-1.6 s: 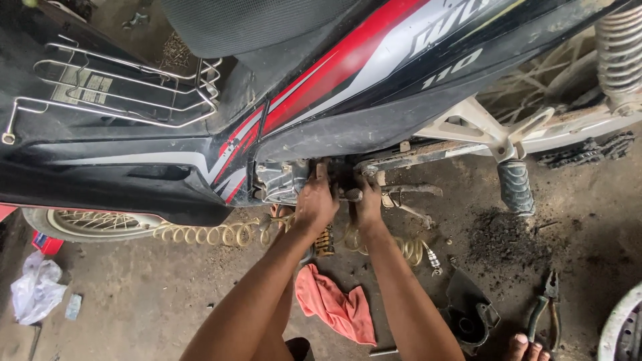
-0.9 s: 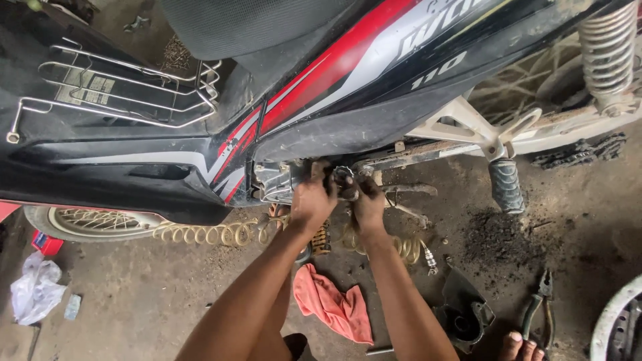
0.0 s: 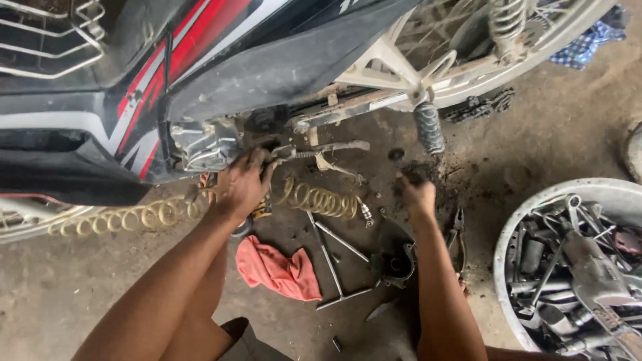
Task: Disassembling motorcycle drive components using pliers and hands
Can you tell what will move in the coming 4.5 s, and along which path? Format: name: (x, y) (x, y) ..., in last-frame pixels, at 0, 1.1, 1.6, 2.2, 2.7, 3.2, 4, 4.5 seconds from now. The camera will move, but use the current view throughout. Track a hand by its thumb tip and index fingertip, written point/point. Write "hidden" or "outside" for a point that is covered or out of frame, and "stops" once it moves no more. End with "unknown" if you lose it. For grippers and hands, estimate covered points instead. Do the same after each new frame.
pink-red rag: (278, 269) (277, 278) (259, 276) (241, 274) (195, 285) stops
left hand: (273, 163)/(268, 160) (223, 212)/(223, 209) (272, 257)/(268, 262) (271, 273)/(273, 273) (300, 221)/(293, 220) (266, 166)/(269, 168) (263, 163)/(266, 161) (258, 159)/(262, 157)
right hand: (396, 179)/(399, 183) (373, 301)/(363, 293) (351, 320)/(346, 308) (389, 311)/(386, 308) (334, 219)/(349, 224) (277, 135)/(283, 132) (281, 129)/(282, 122) (272, 131)/(272, 125)

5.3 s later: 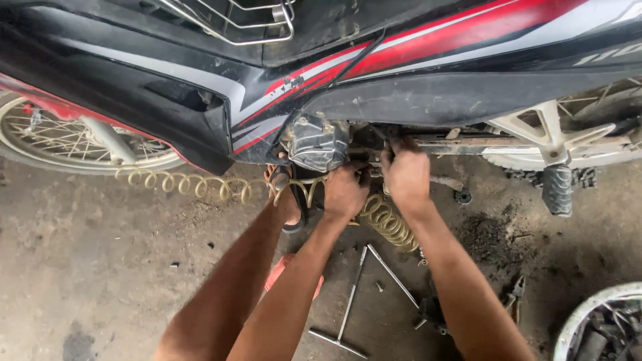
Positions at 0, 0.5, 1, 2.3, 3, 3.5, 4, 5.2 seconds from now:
right hand: (385, 153)/(390, 151) (388, 157)/(392, 154) (388, 151)/(392, 145) (381, 156)/(390, 154) (427, 186)/(427, 181) (394, 177)/(397, 162) (391, 182)/(390, 177) (391, 181)/(396, 175)

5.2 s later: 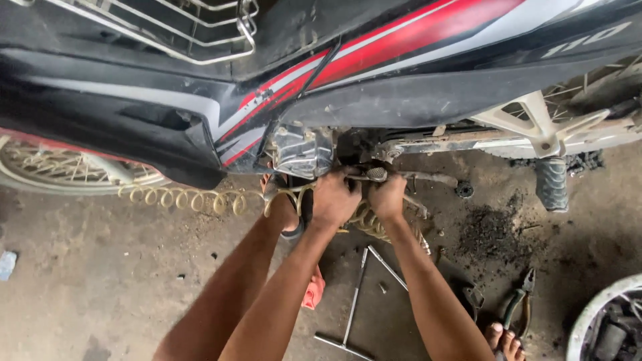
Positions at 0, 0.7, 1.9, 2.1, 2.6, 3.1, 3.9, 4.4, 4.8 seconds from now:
right hand: (381, 184)/(386, 177) (382, 188)/(383, 183) (367, 180)/(366, 175) (366, 177)/(366, 176) (368, 179)/(371, 163) (367, 177)/(367, 170) (371, 176)/(373, 164) (369, 180)/(365, 179) (371, 161)/(362, 157)

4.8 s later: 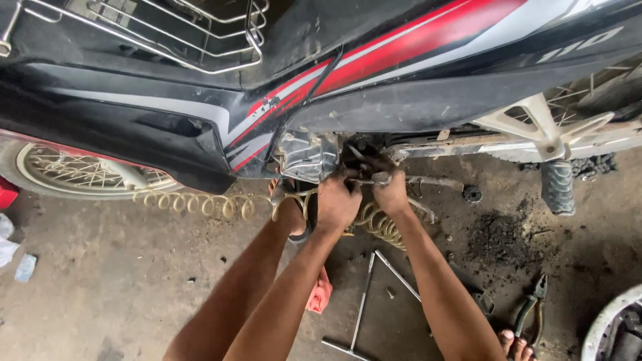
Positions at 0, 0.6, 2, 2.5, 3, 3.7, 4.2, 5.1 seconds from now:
small knife blade: (358, 154) (358, 153) (370, 165) (372, 165) (371, 162) (367, 166) (363, 164) (373, 166)
right hand: (374, 167)/(365, 164) (361, 163)/(359, 154) (373, 185)/(386, 161) (385, 205)/(390, 199) (381, 202)/(380, 191) (366, 191)/(364, 188) (378, 183)/(376, 188) (383, 194)/(384, 189)

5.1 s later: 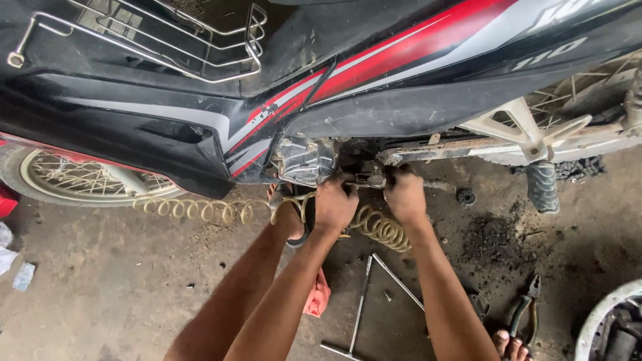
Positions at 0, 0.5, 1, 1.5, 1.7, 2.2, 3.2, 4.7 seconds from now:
right hand: (380, 194)/(380, 189) (378, 185)/(377, 176) (378, 186)/(379, 184) (382, 189)/(383, 176) (372, 188)/(377, 169) (371, 185)/(373, 189) (376, 192)/(383, 186) (383, 186)/(385, 187)

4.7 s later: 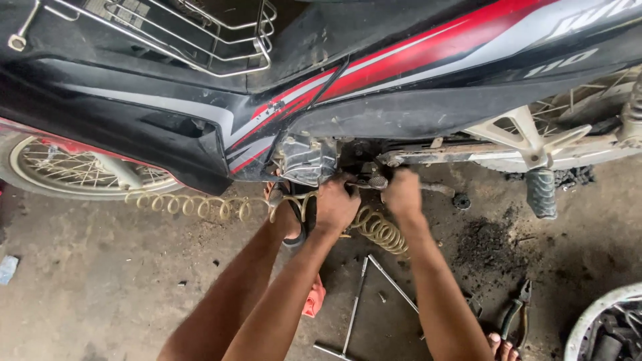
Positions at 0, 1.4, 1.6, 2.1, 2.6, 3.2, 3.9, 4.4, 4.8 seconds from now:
small knife blade: (368, 168) hidden (369, 157) (368, 154) (367, 157) (358, 160) (360, 168) (381, 161) (369, 153)
left hand: (353, 185)/(356, 180) (368, 187)/(370, 167) (368, 190)/(377, 161) (369, 190)/(376, 161) (370, 190)/(374, 164) (365, 191)/(359, 173) (363, 189)/(361, 182) (362, 197)/(356, 190) (363, 195)/(351, 193)
right hand: (384, 188)/(384, 189) (376, 185)/(372, 183) (377, 179)/(373, 176) (373, 179)/(367, 177) (373, 189)/(368, 183) (370, 184)/(368, 182) (372, 193)/(370, 190) (388, 178)/(389, 174) (370, 160)/(373, 155)

